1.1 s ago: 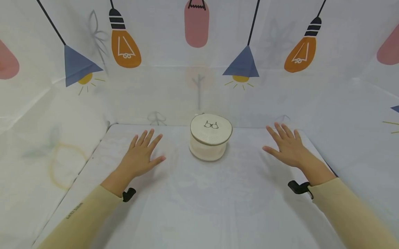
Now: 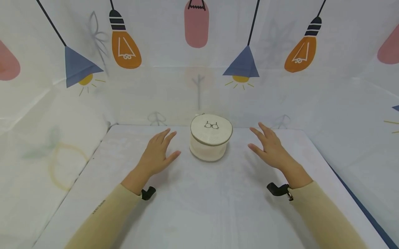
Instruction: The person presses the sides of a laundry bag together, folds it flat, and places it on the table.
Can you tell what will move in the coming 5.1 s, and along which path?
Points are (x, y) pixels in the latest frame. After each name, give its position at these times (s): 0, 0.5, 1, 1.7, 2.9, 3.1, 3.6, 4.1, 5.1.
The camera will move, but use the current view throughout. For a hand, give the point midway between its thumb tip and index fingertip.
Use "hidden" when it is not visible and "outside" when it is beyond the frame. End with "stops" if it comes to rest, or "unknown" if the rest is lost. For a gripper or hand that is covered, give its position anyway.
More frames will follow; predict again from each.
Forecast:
left hand: (177, 142) (183, 135) (188, 132) (193, 125) (197, 124) (197, 124) (199, 126) (200, 124) (203, 129)
right hand: (252, 137) (244, 134) (237, 130) (230, 125) (225, 124) unknown

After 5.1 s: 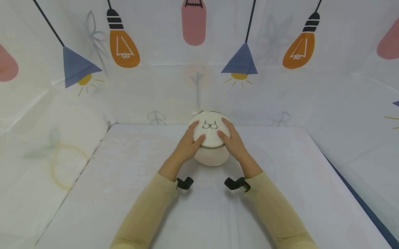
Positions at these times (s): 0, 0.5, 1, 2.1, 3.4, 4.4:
left hand: (202, 127) (200, 127) (199, 128) (201, 131) (193, 130) (195, 132)

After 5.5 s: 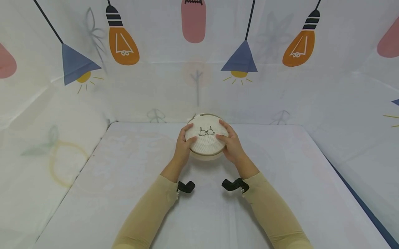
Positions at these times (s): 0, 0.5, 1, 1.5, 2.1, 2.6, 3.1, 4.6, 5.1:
right hand: (218, 128) (216, 130) (215, 131) (214, 132) (212, 134) (215, 131) stops

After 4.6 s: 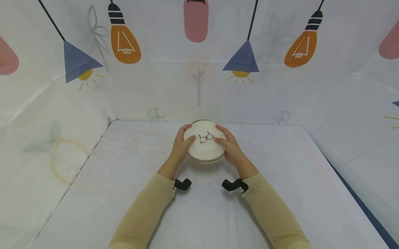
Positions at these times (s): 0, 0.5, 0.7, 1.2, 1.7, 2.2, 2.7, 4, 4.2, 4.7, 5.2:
left hand: (193, 130) (195, 132) (197, 132) (198, 134) (198, 134) (199, 136) (202, 139) (197, 143) (196, 142) (201, 145) (202, 147)

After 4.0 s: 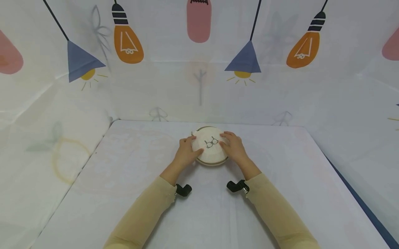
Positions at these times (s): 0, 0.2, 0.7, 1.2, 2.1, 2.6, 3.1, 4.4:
right hand: (221, 138) (220, 139) (218, 144) (219, 145) (218, 147) stops

